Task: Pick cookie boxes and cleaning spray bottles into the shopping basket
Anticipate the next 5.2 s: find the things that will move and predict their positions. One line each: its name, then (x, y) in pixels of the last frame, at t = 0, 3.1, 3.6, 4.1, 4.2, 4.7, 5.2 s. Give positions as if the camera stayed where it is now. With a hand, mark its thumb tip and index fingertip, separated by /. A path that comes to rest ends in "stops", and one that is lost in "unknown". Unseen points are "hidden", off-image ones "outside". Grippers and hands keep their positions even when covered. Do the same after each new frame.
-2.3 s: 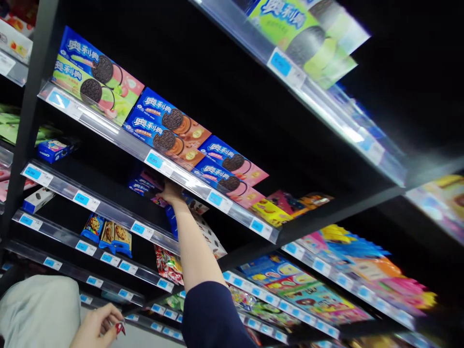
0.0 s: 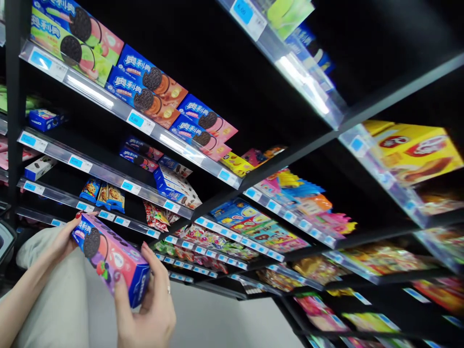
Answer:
blue and pink berry Oreo box: (110, 259) (110, 282) (112, 283) (110, 269) (108, 263) (109, 267) (138, 281)
left hand: (87, 216)/(95, 213) (110, 284)/(117, 263) (114, 284)/(121, 267) (111, 276)/(117, 256) (109, 271)/(116, 253) (112, 270)/(120, 256) (89, 247)/(96, 227)

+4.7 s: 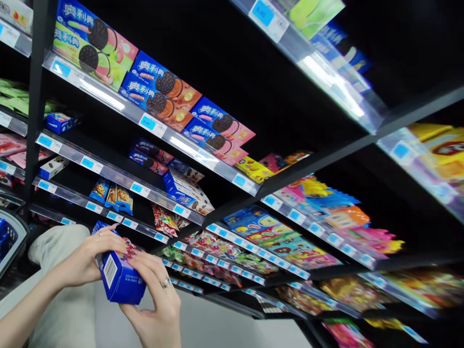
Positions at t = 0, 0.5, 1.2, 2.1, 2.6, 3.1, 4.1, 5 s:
blue and pink berry Oreo box: (118, 266) (147, 283) (134, 259) (132, 255) (129, 253) (125, 266) (134, 250) (140, 298)
left hand: (121, 270)/(129, 257) (99, 246)/(106, 226) (95, 253)/(102, 231) (100, 229)/(98, 214) (98, 217)/(97, 214) (111, 227)/(124, 240) (93, 215)/(98, 212) (68, 291)/(84, 243)
right hand: (128, 283)/(127, 262) (186, 310)/(197, 287) (164, 278)/(181, 259) (170, 273)/(170, 256) (168, 267)/(167, 256) (122, 270)/(141, 252) (171, 271)/(173, 247) (195, 343)/(201, 304)

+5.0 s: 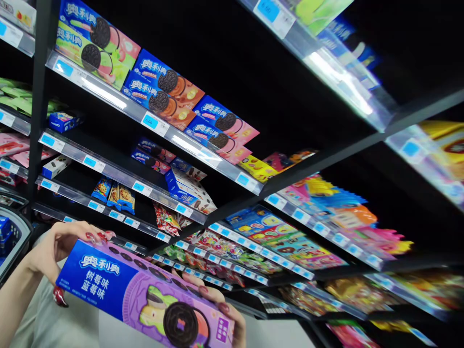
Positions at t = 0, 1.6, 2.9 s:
blue and pink berry Oreo box: (144, 295) (130, 272) (140, 251)
right hand: (198, 340)/(204, 302) (110, 264)/(172, 260) (187, 263)/(187, 246)

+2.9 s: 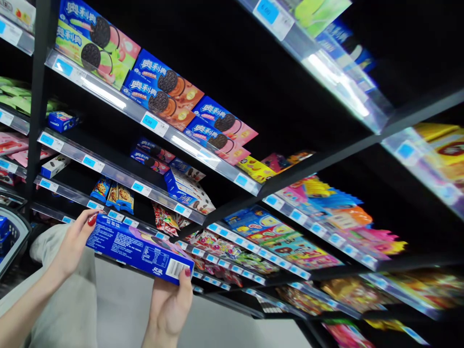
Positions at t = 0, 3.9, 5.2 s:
blue and pink berry Oreo box: (155, 152) hidden (120, 250)
left hand: (96, 215)/(102, 213) (100, 222)/(104, 219) (95, 258)/(96, 223)

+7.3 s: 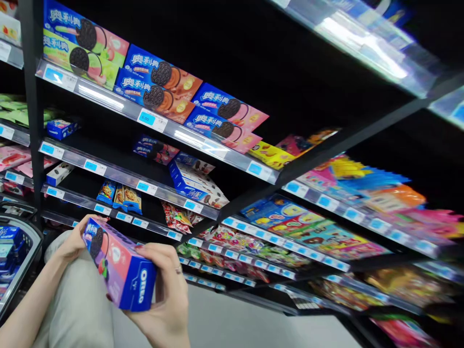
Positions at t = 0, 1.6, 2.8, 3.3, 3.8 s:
blue and pink berry Oreo box: (117, 263) (125, 253) (124, 261) (122, 266) (123, 268)
left hand: (99, 245)/(99, 220) (123, 266)/(116, 228) (75, 262)/(83, 223) (114, 288)/(109, 238) (121, 292)/(121, 245)
right hand: (117, 283)/(138, 251) (128, 265)/(129, 239) (161, 291)/(170, 257) (136, 257)/(143, 238) (122, 257)/(131, 236)

